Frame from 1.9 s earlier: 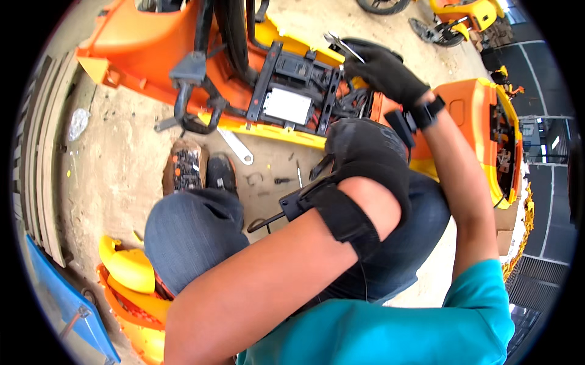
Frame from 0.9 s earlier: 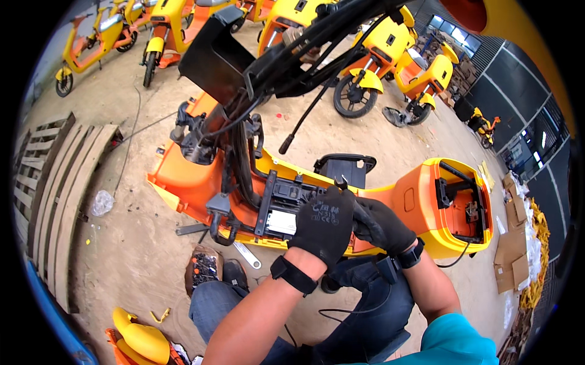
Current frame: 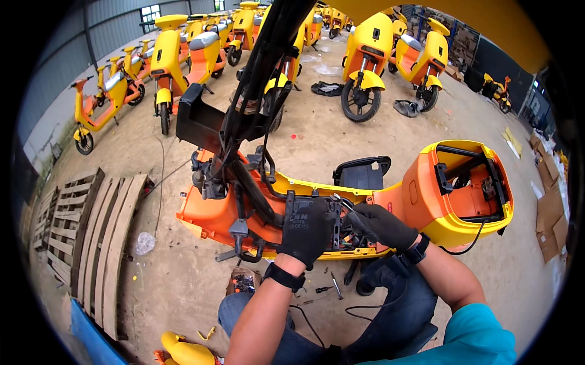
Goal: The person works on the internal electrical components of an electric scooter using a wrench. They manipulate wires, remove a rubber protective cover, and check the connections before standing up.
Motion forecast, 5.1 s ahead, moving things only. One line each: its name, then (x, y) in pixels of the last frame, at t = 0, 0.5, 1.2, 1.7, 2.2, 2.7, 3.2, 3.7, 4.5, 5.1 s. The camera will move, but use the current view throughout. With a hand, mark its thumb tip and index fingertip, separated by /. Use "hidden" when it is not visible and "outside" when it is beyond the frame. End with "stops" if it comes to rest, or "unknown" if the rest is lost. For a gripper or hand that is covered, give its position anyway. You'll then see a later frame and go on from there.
small silver open-end wrench: (345, 203) (354, 213) (356, 203) (357, 198) (358, 203) (360, 200) (362, 197) (399, 170) (456, 154) (456, 150)
left hand: (331, 215)/(326, 212) (302, 192)/(299, 190) (284, 183)/(282, 178) (295, 191)/(291, 186) (352, 232)/(349, 220) (362, 232)/(351, 198) (343, 218)/(337, 199) (269, 187)/(259, 179) (260, 175)/(243, 173) (264, 177)/(248, 170)
right hand: (351, 217)/(349, 224) (362, 220)/(362, 218) (368, 211)/(369, 209) (370, 207)/(370, 205) (364, 215)/(361, 221) (366, 225)/(356, 221) (367, 210)/(365, 215) (396, 184)/(394, 187) (447, 162)/(442, 166) (448, 163)/(443, 168)

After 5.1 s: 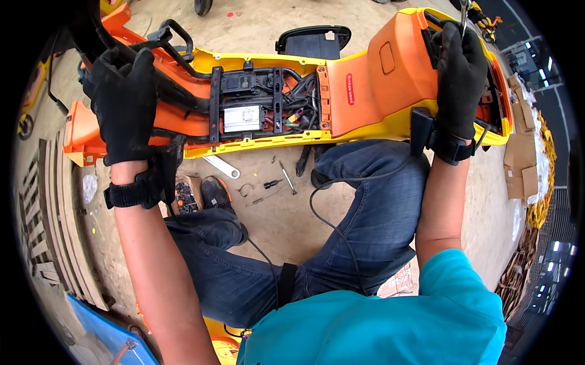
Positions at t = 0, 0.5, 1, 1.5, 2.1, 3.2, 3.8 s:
small silver open-end wrench: (464, 16) (458, 23) (453, 13) (430, 22) hidden (272, 181) (272, 187)
left hand: (146, 48)/(128, 49) (151, 52)/(139, 58) (154, 54)/(144, 65) (182, 59)/(162, 56) (272, 112)/(271, 109) (201, 101)/(188, 100) (166, 98)/(151, 94)
right hand: (451, 29)/(440, 33) (444, 21)/(438, 29) (443, 19)/(441, 32) (416, 27)/(419, 31) (284, 178)/(285, 177) (282, 189)/(281, 186) (280, 195)/(282, 196)

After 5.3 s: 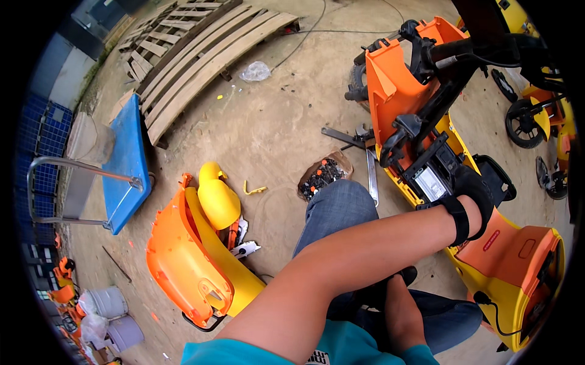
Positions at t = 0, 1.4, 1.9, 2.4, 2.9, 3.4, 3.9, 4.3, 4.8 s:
left hand: (484, 205)/(479, 198) (468, 173)/(458, 164) (465, 171)/(457, 159) (469, 172)/(461, 159) (465, 179)/(459, 168) (459, 174)/(459, 157) (459, 195)/(458, 185) (448, 241)/(449, 234) (450, 243)/(451, 237)
right hand: (376, 250)/(378, 249) (379, 235)/(375, 236) (377, 233)/(374, 233) (380, 245)/(382, 245) (385, 252)/(387, 254) (376, 249)/(377, 251) (373, 250)/(374, 251) (371, 250)/(373, 245) (373, 248)/(375, 243)

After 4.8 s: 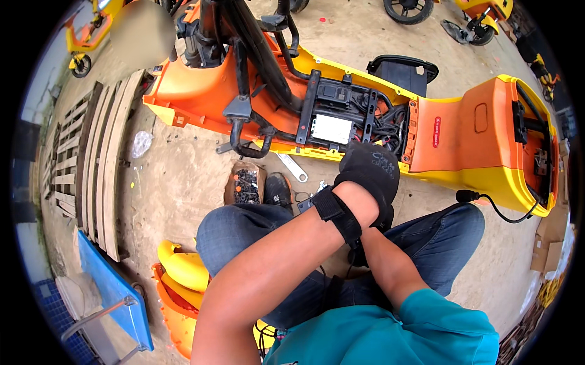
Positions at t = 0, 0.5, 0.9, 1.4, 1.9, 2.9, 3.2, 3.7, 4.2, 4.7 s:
long yellow scooter side panel: (324, 154) (324, 154) (324, 154) (324, 154) (324, 154) (342, 157) (339, 156) (337, 156) (338, 159) (355, 163)
left hand: (380, 177)/(379, 169) (384, 172)/(380, 167) (386, 172)/(382, 167) (391, 174)/(388, 169) (389, 181)/(386, 173) (281, 171)/(281, 164) (270, 143)/(269, 143) (277, 154)/(272, 150) (272, 161)/(267, 152) (270, 156)/(261, 148)
right hand: (338, 210)/(337, 204) (336, 210)/(335, 204) (331, 202)/(330, 195) (287, 157)/(283, 149) (279, 155)/(276, 153) (289, 168)/(289, 157) (315, 151)/(306, 158) (309, 142)/(303, 142) (308, 152)/(301, 155) (313, 164)/(312, 158)

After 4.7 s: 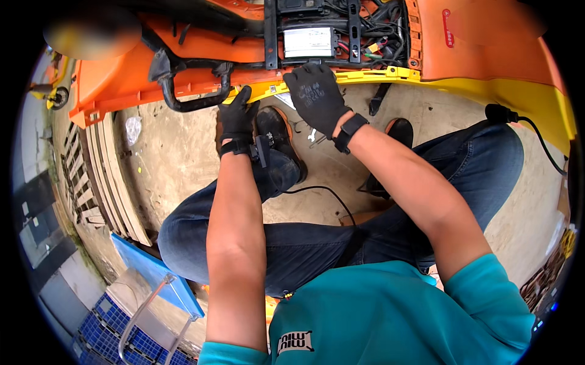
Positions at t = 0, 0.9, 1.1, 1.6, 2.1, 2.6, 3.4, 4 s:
long yellow scooter side panel: (340, 78) (326, 87) (327, 87) (324, 88) (328, 89) (323, 88) (327, 87) (338, 110)
orange scooter front fairing: (114, 82) (114, 82) (114, 82) (115, 75) (117, 78) (120, 77) (127, 67) (131, 77)
left hand: (249, 93)/(239, 88) (252, 115)/(245, 99) (249, 112)/(245, 99) (241, 97)/(234, 85) (251, 93)/(237, 87) (248, 88)/(238, 80) (250, 92)/(238, 82) (247, 92)/(234, 83)
right hand: (296, 89)/(293, 83) (292, 94)/(294, 95) (292, 95)/(294, 95) (290, 94)/(293, 95) (291, 94)/(292, 94) (291, 93)/(293, 93) (302, 104)/(301, 104) (308, 125)/(308, 123)

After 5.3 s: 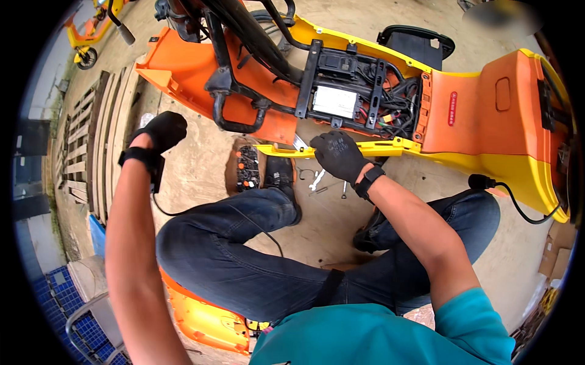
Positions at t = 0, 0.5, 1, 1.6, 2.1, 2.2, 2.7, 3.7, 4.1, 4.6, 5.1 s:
long yellow scooter side panel: (338, 151) (340, 147) (340, 147) (340, 147) (340, 147) (340, 147) (342, 147) (335, 138) (337, 140) (344, 140) (344, 140)
left hand: (184, 135)/(184, 133) (312, 104)/(308, 75) (306, 64)/(298, 44) (322, 89)/(312, 73) (329, 103)/(321, 86) (327, 102)/(322, 86) (324, 158)/(321, 134) (319, 138)/(320, 134) (319, 137)/(320, 132) (340, 109)/(332, 83) (308, 56)/(292, 30)
right hand: (321, 152)/(318, 148) (388, 126)/(386, 118) (408, 162)/(410, 157) (384, 157)/(382, 152) (385, 153)/(384, 142) (385, 156)/(383, 146) (394, 151)/(389, 147) (396, 150)/(387, 143) (395, 147)/(386, 143) (376, 159)/(371, 159) (368, 157)/(362, 160)

